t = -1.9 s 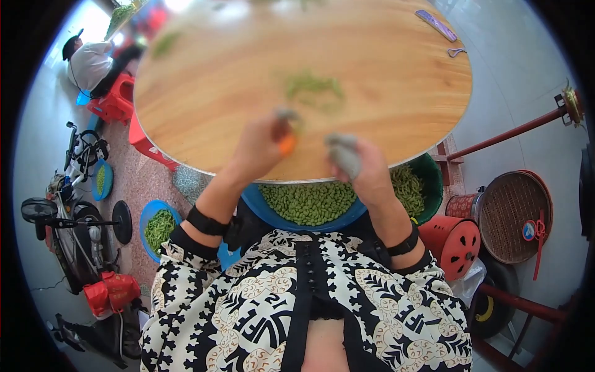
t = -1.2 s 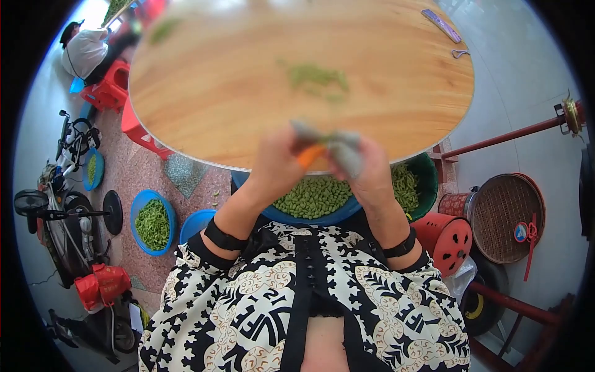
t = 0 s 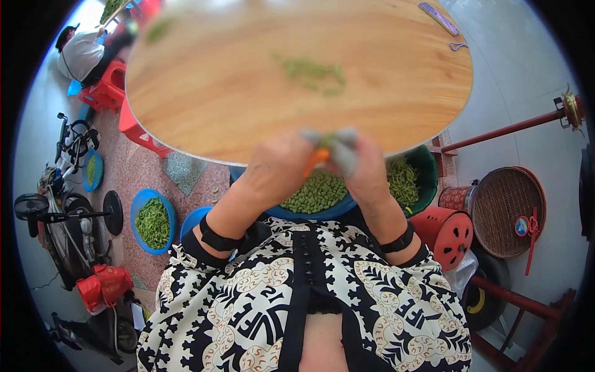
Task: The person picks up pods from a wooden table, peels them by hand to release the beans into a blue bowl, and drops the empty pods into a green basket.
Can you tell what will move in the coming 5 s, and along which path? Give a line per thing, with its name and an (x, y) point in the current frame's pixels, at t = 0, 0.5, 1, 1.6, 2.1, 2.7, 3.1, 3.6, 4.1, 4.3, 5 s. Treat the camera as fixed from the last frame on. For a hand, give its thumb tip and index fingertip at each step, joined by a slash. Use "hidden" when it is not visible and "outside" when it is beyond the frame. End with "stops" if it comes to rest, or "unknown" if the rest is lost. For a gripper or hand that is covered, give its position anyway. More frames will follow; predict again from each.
green bean pod: (325, 140) (324, 149) (323, 168) hidden hidden hidden hidden hidden hidden hidden hidden
green bean pod: hidden hidden hidden (313, 75) (339, 128) (409, 163) hidden hidden hidden hidden hidden
green bean pod: hidden hidden hidden hidden hidden hidden (288, 68) (342, 127) hidden hidden hidden
green bean pod: hidden hidden hidden hidden hidden hidden hidden hidden hidden (296, 66) (336, 140)
left hand: (319, 157)/(314, 138) (319, 162)/(315, 160) (309, 176)/(314, 169) (305, 87)/(305, 81) (325, 126)/(325, 126) (292, 78)/(286, 75) (286, 70)/(277, 67) (338, 137)/(337, 127) (293, 72)/(283, 64) (295, 73)/(291, 69) (316, 119)/(319, 148)
right hand: (330, 145)/(324, 140) (327, 159)/(326, 149) (334, 175)/(333, 166) (417, 169)/(417, 160) (353, 144)/(344, 134) (416, 167)/(415, 159) (426, 166)/(425, 157) (357, 131)/(349, 121) (439, 179)/(441, 171) (425, 165)/(425, 153) (359, 143)/(349, 125)

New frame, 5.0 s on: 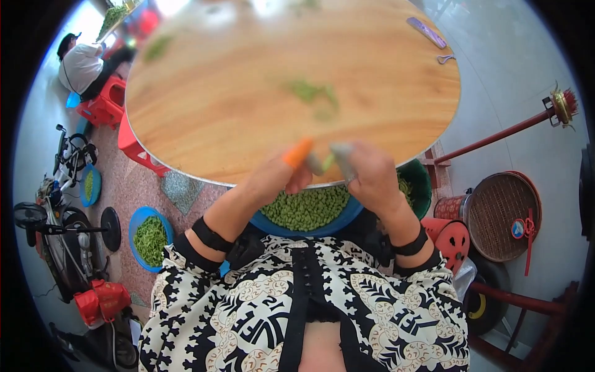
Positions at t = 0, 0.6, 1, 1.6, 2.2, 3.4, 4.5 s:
green bean pod: (328, 162) (317, 153) (323, 157) (325, 161) (323, 162) (321, 173) (326, 166)
left hand: (309, 143)/(313, 169) (315, 165)/(314, 163) (316, 167)/(315, 156) (315, 175)/(309, 169) (316, 177)/(316, 178) (313, 178)/(316, 175) (317, 172)/(317, 171)
right hand: (350, 163)/(340, 148) (344, 166)/(339, 154) (331, 170)/(324, 165) (327, 171)/(323, 165) (330, 171)/(326, 166) (329, 180)/(326, 171) (341, 165)/(332, 161)

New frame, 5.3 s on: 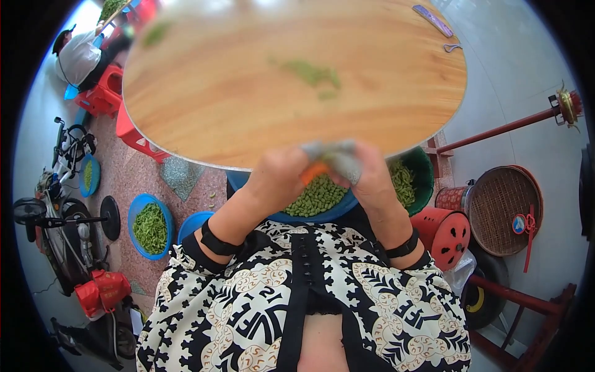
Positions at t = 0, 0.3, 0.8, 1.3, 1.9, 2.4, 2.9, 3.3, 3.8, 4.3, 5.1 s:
green bean pod: (326, 158) (321, 164) (309, 159) (381, 173) hidden hidden hidden hidden hidden hidden hidden
green bean pod: hidden hidden hidden hidden (291, 64) (308, 113) (317, 134) (319, 141) (317, 144) (314, 152) (350, 149)
left hand: (324, 163)/(321, 145) (321, 169)/(322, 164) (303, 156)/(306, 155) (304, 196)/(312, 189) (285, 62)/(283, 56) (301, 107)/(299, 111) (308, 143)/(307, 142) (320, 151)/(308, 139) (307, 157)/(309, 165) (310, 146)/(311, 152) (312, 174)/(314, 166)
right hand: (333, 158)/(327, 154) (331, 169)/(328, 159) (316, 172)/(313, 161) (389, 177)/(388, 160) (419, 172)/(419, 165) (344, 126)/(333, 120) (332, 139)/(325, 139) (331, 142)/(326, 141) (327, 153)/(323, 147) (319, 155)/(316, 151) (356, 154)/(354, 149)

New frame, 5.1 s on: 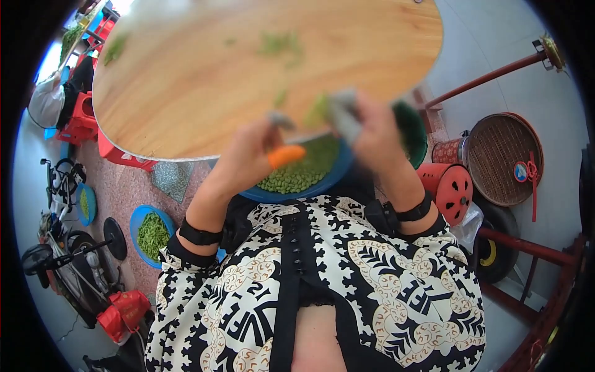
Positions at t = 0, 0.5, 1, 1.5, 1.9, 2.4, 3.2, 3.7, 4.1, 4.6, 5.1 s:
green bean pod: (281, 99) (281, 99) (276, 90) (289, 112) (289, 109) (288, 113) (283, 127) (279, 128) (273, 129) (273, 140) hidden
left hand: (286, 147)/(288, 138) (270, 113)/(270, 103) (275, 98)/(267, 94) (281, 128)/(281, 113) (278, 123)/(273, 111) (279, 129)/(269, 128) (286, 149)/(278, 142) (283, 139)/(277, 137) (269, 127)/(274, 131) (276, 146)/(279, 138) (270, 129)/(270, 119)
right hand: (328, 114)/(325, 109) (425, 126)/(426, 123) (399, 152)/(396, 152) (299, 118)/(291, 119) (293, 118)/(289, 117) (292, 122)/(288, 120) (291, 135)/(284, 131) (290, 138)/(285, 137) (289, 139)/(287, 134) (293, 145)/(286, 139) (419, 140)/(418, 132)

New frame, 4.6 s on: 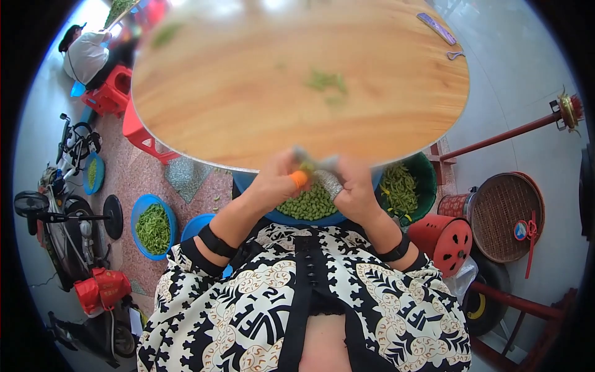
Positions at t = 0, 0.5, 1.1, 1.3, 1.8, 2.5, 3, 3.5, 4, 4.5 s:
small green bean pod: (280, 66) (280, 64) (279, 61) (296, 78) (308, 144) (307, 153) (307, 154) (307, 180) (304, 172) (299, 169)
left hand: (309, 174)/(313, 169) (310, 159)/(311, 151) (272, 68)/(273, 66) (285, 76)/(288, 79) (293, 137)/(297, 137) (304, 164)/(297, 152) (301, 157)/(299, 170) (299, 184)/(302, 184) (292, 169)/(299, 167) (289, 162)/(289, 157)
right hand: (324, 177)/(319, 171) (429, 191)/(429, 184) (404, 174)/(403, 168) (376, 150)/(374, 139) (320, 146)/(313, 140) (315, 156)/(313, 154) (314, 165)/(311, 161) (320, 190)/(317, 181) (315, 180)/(311, 172) (309, 180)/(306, 164)

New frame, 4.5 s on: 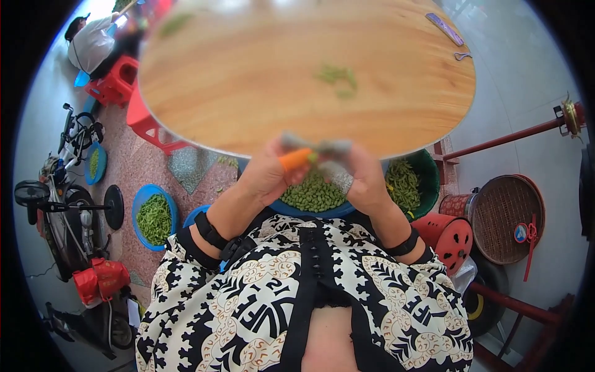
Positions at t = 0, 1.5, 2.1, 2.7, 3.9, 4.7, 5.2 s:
short green bean pod: (345, 94) (346, 102) (366, 112) (398, 136) stops
green bean pod: hidden hidden hidden (338, 71) (337, 127) (339, 129) (335, 134)
left hand: (305, 149)/(305, 145) (342, 115)/(344, 106) (353, 114)/(349, 115) (342, 80)/(331, 70) (329, 138)/(329, 123) (323, 138)/(323, 129) (325, 132)/(332, 147)
right hand: (325, 168)/(322, 152) (429, 178)/(428, 174) (397, 149)/(395, 135) (427, 161)/(428, 155) (346, 135)/(339, 136) (341, 136)/(337, 136) (342, 145)/(338, 140)

